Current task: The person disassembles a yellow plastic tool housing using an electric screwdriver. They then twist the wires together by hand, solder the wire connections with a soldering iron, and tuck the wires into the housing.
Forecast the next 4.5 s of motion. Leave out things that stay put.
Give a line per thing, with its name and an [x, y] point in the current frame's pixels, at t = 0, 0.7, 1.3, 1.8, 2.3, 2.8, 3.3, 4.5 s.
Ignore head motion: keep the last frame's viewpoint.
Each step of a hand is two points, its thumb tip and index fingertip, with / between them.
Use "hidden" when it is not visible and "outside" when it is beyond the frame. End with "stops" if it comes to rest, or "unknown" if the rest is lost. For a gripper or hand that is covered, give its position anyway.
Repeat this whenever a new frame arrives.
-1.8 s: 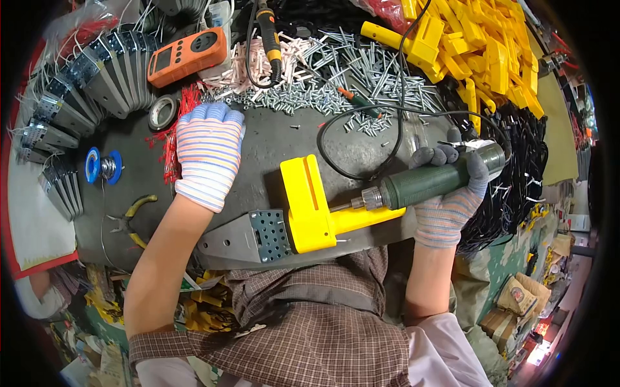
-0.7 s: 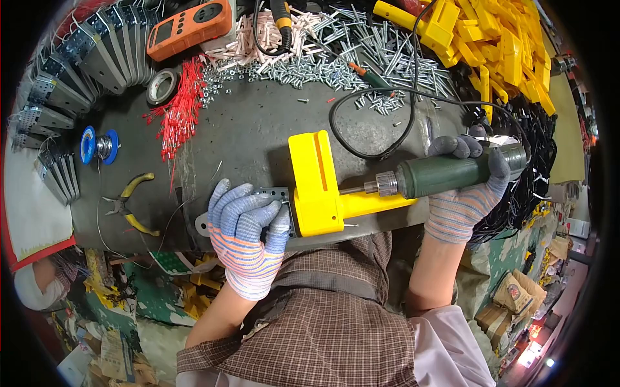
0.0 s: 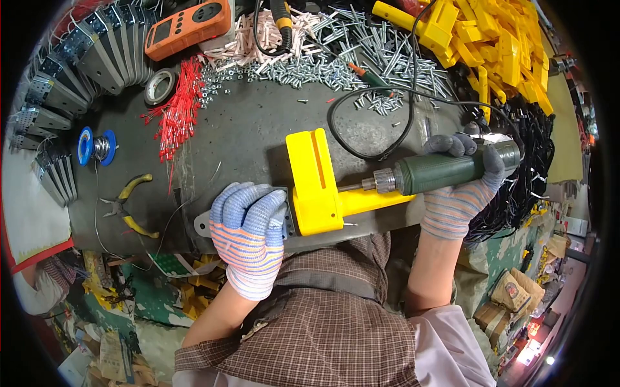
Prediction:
yellow plastic tool housing with metal plate: [317, 198] [315, 200] [315, 198] [315, 198] [315, 199] [316, 201] [315, 199] [339, 226]
green electric screwdriver: [441, 171] [443, 197] [446, 197] [445, 197] [446, 197] [447, 199] [447, 197] hidden
left hand: [282, 208]/[278, 196] [296, 234]/[286, 224] [225, 103]/[220, 92] [261, 233]/[251, 223] [287, 237]/[280, 238] [283, 235]/[278, 233] [285, 234]/[280, 226] [262, 242]/[248, 223]
right hand: [495, 152]/[477, 137] [496, 185]/[480, 156] [499, 183]/[478, 147] [500, 183]/[477, 149] [503, 184]/[482, 153] [501, 187]/[482, 160] [499, 186]/[479, 155] [499, 162]/[474, 110]

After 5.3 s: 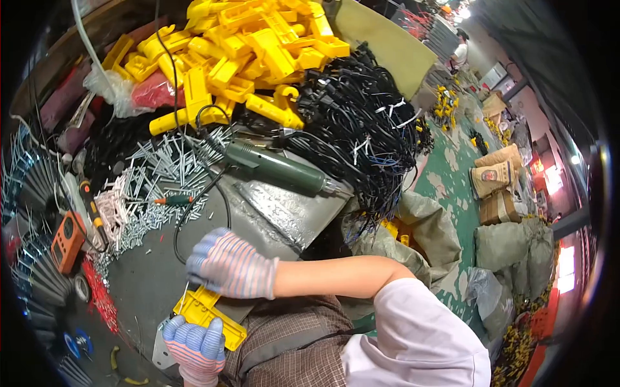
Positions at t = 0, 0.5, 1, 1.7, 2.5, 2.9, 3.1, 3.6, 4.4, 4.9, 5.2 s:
yellow plastic tool housing with metal plate: [201, 310] [200, 312] [181, 319] stops
black power cord: hidden [371, 123] [315, 97] [218, 247] [196, 253] [185, 255] [182, 264] [195, 255] [196, 260] [203, 256] [205, 253]
small white insulating sleeve: hidden hidden hidden hidden hidden hidden hidden hidden [159, 326] [160, 322] [178, 308]
left hand: [220, 336]/[213, 323] [207, 332]/[169, 309] [275, 373]/[275, 344] [240, 330]/[244, 321] [158, 330]/[143, 320] [158, 329]/[152, 323] [127, 292]/[123, 281] [116, 268]/[111, 265] [167, 334]/[149, 334] [166, 330]/[156, 329] [160, 310]/[151, 301]
right hand: [202, 276]/[203, 266] [364, 113]/[373, 103] [325, 8]/[272, 18] [216, 319]/[211, 300] [182, 321]/[183, 322] [183, 328]/[183, 325] [175, 332]/[184, 332] [182, 318]/[191, 320] [176, 326]/[179, 319] [182, 316]/[176, 305] [185, 297]/[184, 292]

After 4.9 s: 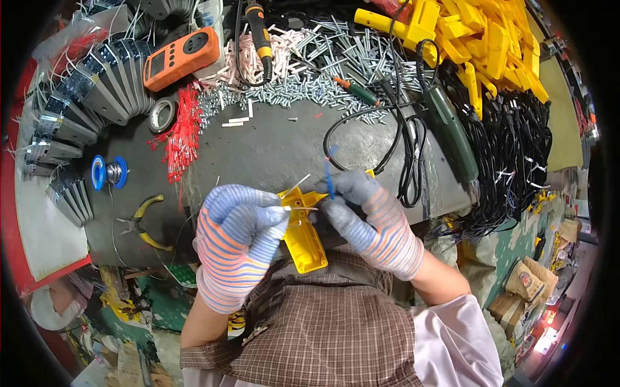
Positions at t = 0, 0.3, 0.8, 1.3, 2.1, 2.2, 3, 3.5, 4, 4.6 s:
small white insulating sleeve: [287, 208] [323, 204] [344, 233] hidden hidden hidden hidden [314, 245] [334, 236] hidden
small white insulating sleeve: hidden hidden hidden hidden [282, 208] [285, 211] [294, 223] [310, 230] [327, 231] hidden
left hand: [285, 220]/[279, 215] [295, 194]/[293, 178] [249, 113]/[237, 107] [245, 114]/[236, 106] [275, 221]/[271, 203] [281, 222]/[276, 208] [291, 236]/[277, 228] [298, 234]/[296, 222] [294, 207]/[294, 195] [222, 227]/[219, 216]
right hand: [321, 216]/[316, 198] [348, 198]/[343, 191] [341, 209]/[337, 201] [334, 212]/[330, 206] [332, 229]/[329, 227] [330, 231]/[329, 231] [334, 221]/[334, 225] [326, 240]/[305, 209] [328, 234]/[320, 209] [327, 287]/[319, 274]

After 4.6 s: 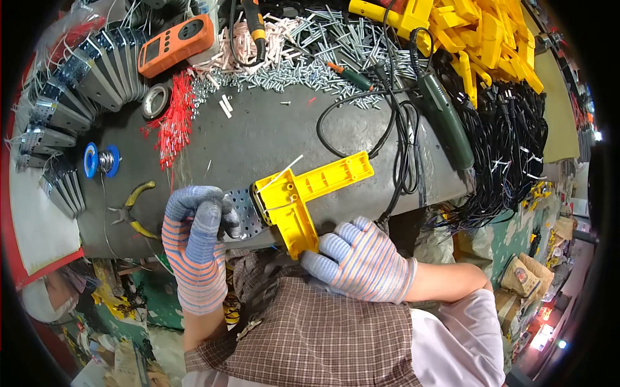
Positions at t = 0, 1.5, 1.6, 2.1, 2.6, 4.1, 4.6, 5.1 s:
black power cord: [405, 164] [416, 181] [410, 174] [407, 175] [410, 166] [393, 156] [406, 160] [405, 165]
red-wired indicator light: hidden hidden hidden hidden hidden [140, 143] [289, 183] [312, 189]
left hand: [211, 206]/[208, 196] [308, 230]/[296, 219] [243, 234]/[236, 223] [296, 256]/[288, 231] [280, 209]/[282, 203] [132, 163]/[128, 150] [276, 222]/[259, 207] [301, 221]/[275, 205]
right hand: [321, 274]/[313, 260] [317, 253]/[309, 240] [315, 246]/[310, 237] [321, 239]/[320, 251] [320, 229]/[315, 229] [315, 230]/[319, 227] [307, 195]/[302, 197] [311, 205]/[313, 205]

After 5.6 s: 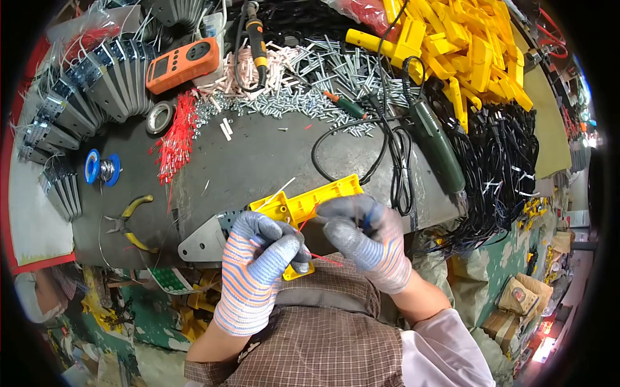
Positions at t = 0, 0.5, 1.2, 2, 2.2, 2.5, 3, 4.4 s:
black power cord: [401, 179] [406, 170] [396, 171] [401, 159] [405, 159] [410, 162] [409, 159] [402, 162]
red-wired indicator light: [308, 242] [320, 247] hidden hidden hidden hidden hidden hidden
left hand: [290, 242]/[272, 234] [281, 274]/[279, 253] [263, 197]/[266, 191] [279, 201]/[281, 196] [282, 203]/[284, 198] [287, 205]/[287, 199] [284, 197]/[279, 194] [289, 211]/[284, 203]
right hand: [330, 232]/[321, 216] [351, 208]/[349, 206] [274, 193]/[293, 199] [313, 189]/[308, 170] [305, 198]/[298, 178] [310, 199]/[311, 187] [326, 201]/[323, 197] [307, 211]/[302, 192]

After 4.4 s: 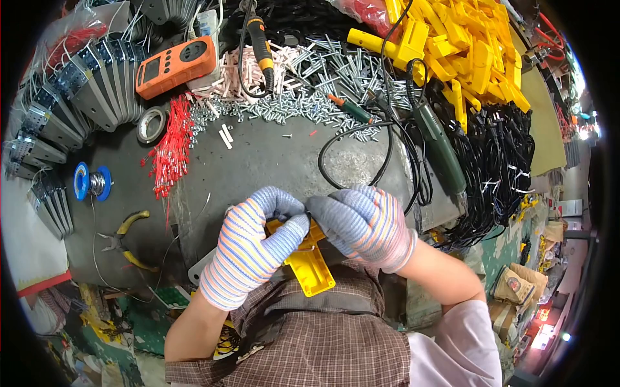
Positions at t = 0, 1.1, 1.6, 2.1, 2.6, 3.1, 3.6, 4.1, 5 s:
black power cord: [419, 174] [417, 177] [396, 162] [417, 185] [423, 183] [425, 184] [416, 183] stops
left hand: [304, 226]/[297, 218] [301, 217]/[300, 210] [303, 204]/[294, 198] [297, 199]/[289, 194] [307, 223]/[304, 190] [304, 234]/[296, 222] [309, 244]/[299, 229] [315, 244]/[303, 231] [308, 233]/[300, 225]
right hand: [322, 225]/[318, 206] [321, 223]/[314, 208] [358, 172]/[355, 156] [320, 252]/[325, 237] [341, 258]/[339, 246] [335, 254]/[336, 243] [352, 227]/[351, 216] [334, 240]/[328, 227] [322, 233]/[321, 225]

